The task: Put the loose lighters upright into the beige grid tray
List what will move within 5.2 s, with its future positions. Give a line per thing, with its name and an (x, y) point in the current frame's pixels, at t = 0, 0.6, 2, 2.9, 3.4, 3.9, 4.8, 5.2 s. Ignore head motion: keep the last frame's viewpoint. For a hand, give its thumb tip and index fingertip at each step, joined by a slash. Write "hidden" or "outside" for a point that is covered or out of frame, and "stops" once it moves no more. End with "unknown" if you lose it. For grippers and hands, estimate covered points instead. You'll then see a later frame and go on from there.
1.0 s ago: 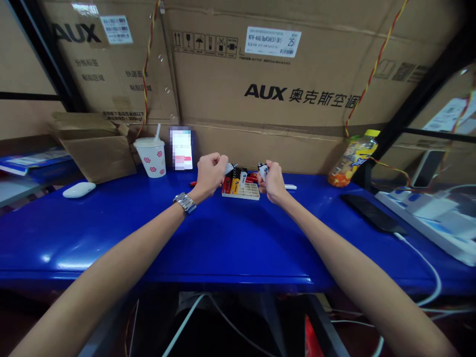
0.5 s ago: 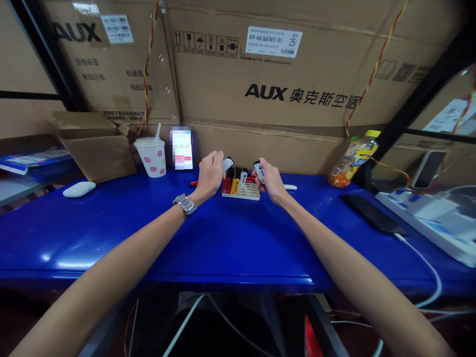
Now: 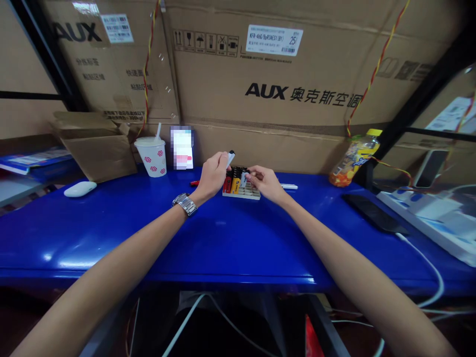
white lighter with black top: (230, 160) (243, 171) (244, 182) (244, 182) (244, 182) (244, 182) hidden hidden
white lighter with black top: (289, 186) (289, 186) (274, 176) (248, 172) (226, 168) (226, 167) (242, 175) (244, 184)
left hand: (226, 153)/(229, 165) (243, 168)/(244, 166) (230, 163)/(231, 166) unknown
right hand: (244, 174)/(245, 174) (247, 163)/(248, 165) (273, 181)/(274, 182) (264, 164)/(263, 175) (267, 171)/(268, 180) (268, 171)/(270, 181) (250, 163)/(251, 175) (249, 175)/(250, 181)

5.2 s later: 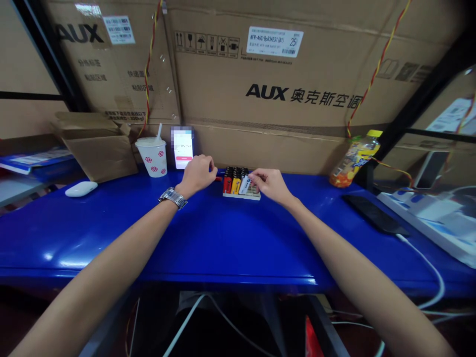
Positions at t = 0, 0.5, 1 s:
red lighter: (199, 183) (202, 182) (242, 168)
left hand: (213, 168)/(213, 170) (206, 182)/(202, 179) (241, 168)/(243, 159)
right hand: (249, 175)/(250, 182) (260, 169)/(260, 178) (239, 176)/(237, 163)

